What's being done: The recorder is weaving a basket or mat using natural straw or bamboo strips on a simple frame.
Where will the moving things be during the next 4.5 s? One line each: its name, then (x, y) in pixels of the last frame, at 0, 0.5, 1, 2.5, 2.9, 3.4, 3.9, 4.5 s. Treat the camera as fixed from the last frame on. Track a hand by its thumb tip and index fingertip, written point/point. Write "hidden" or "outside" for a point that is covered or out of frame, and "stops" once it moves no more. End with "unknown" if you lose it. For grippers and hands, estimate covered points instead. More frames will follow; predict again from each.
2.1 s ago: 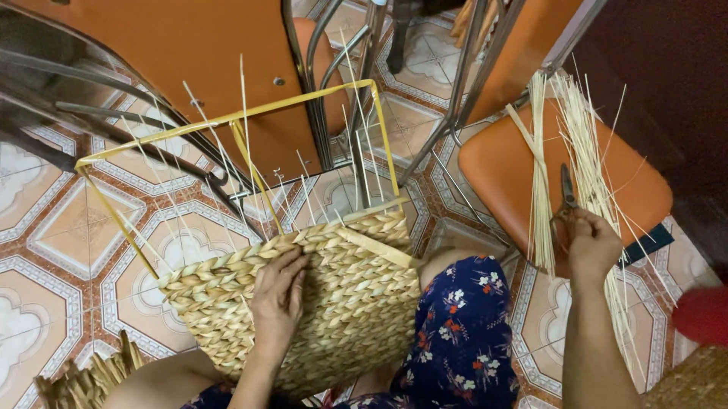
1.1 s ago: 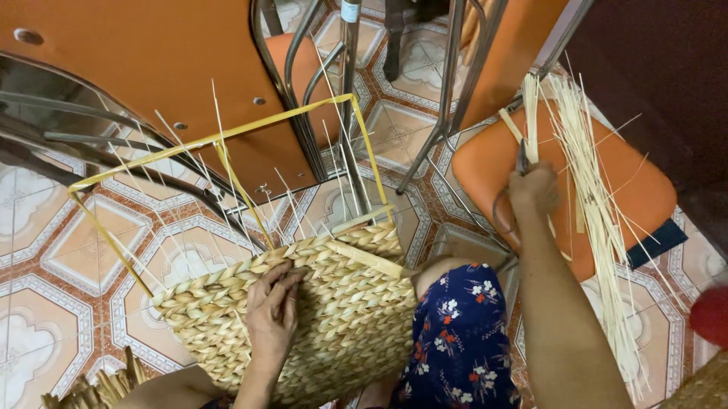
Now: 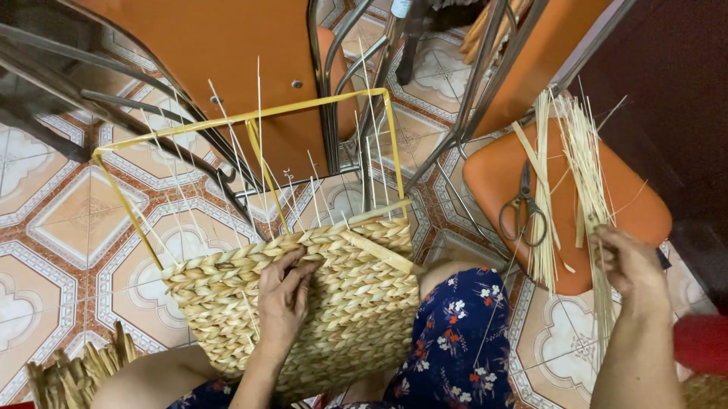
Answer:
woven straw panel on yellow frame: (290, 267) (287, 267) (302, 255) (313, 252) (318, 250) (315, 249) (313, 252) (320, 249)
thin bamboo stick: (593, 233) (566, 229) (450, 273) (365, 140) (353, 144) (349, 140) (345, 136) (354, 151)
long flat straw strand: (379, 252) (379, 252) (379, 252) (379, 252) (383, 243) (376, 198) (398, 171) (400, 214)
left hand: (306, 278)/(314, 262) (315, 276)/(315, 257) (411, 272)/(427, 252) (362, 211)/(354, 193) (367, 209)/(369, 208) (379, 215)/(375, 213) (365, 212)/(367, 202) (371, 201)/(378, 202)
right hand: (606, 225)/(598, 223) (568, 251)/(561, 245) (475, 297)/(459, 293) (368, 189)/(362, 187) (403, 249)/(410, 245) (394, 209)/(392, 199) (415, 190)/(405, 189) (426, 218)/(439, 218)

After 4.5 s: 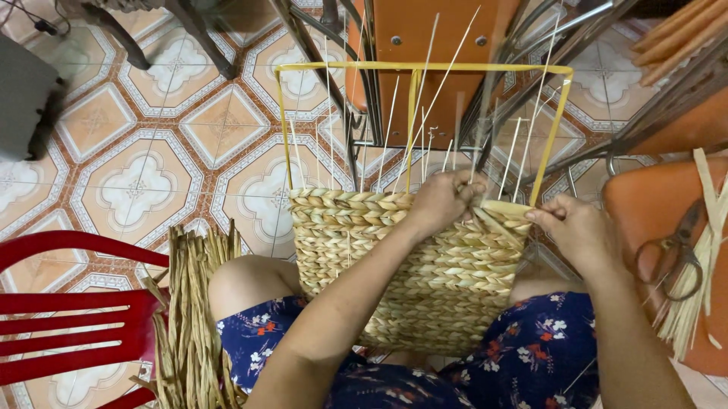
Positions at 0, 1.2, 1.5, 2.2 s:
thin bamboo stick: (479, 131) (489, 116) (495, 123) (486, 105)
long flat straw strand: (514, 210) (506, 202) (505, 199) (522, 198)
left hand: (481, 188)/(486, 191) (489, 203)/(482, 206) (486, 203)/(484, 206) (482, 201)/(491, 199)
right hand: (532, 222)/(545, 227) (524, 204)/(516, 188) (512, 211)/(510, 204) (509, 209)/(512, 202)

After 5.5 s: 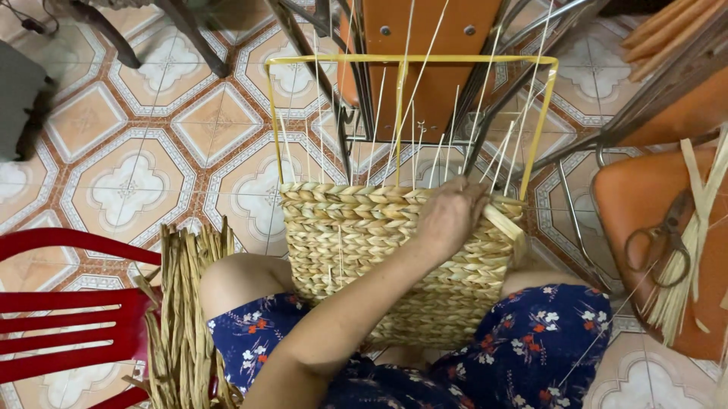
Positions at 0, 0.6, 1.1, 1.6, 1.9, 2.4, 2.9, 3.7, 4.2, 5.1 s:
woven straw panel on yellow frame: (400, 214) (391, 213) (396, 215) (401, 221) (404, 229) (402, 230) (401, 227) (396, 228) (396, 221) (392, 229)
thin bamboo stick: (480, 105) (469, 109) (475, 113) (475, 119) (481, 124) (480, 127) (478, 123) (470, 118) (475, 115) (467, 123)
long flat straw strand: hidden (586, 254) (575, 239) (625, 259) (609, 263) (538, 255) (551, 276) (549, 241) (615, 176) (651, 103)
long flat straw strand: (504, 223) (496, 228) (495, 223) (520, 197) (568, 173) (574, 215) (542, 229) (628, 274) (617, 275) (617, 276)
left hand: (487, 197)/(484, 193) (480, 210)/(472, 207) (485, 192)/(484, 188) (501, 210)/(492, 205) (496, 209)/(488, 207) (495, 217)/(497, 209) (507, 217)/(505, 217) (501, 212)/(509, 203) (515, 213)/(500, 217) (505, 216)/(490, 218)

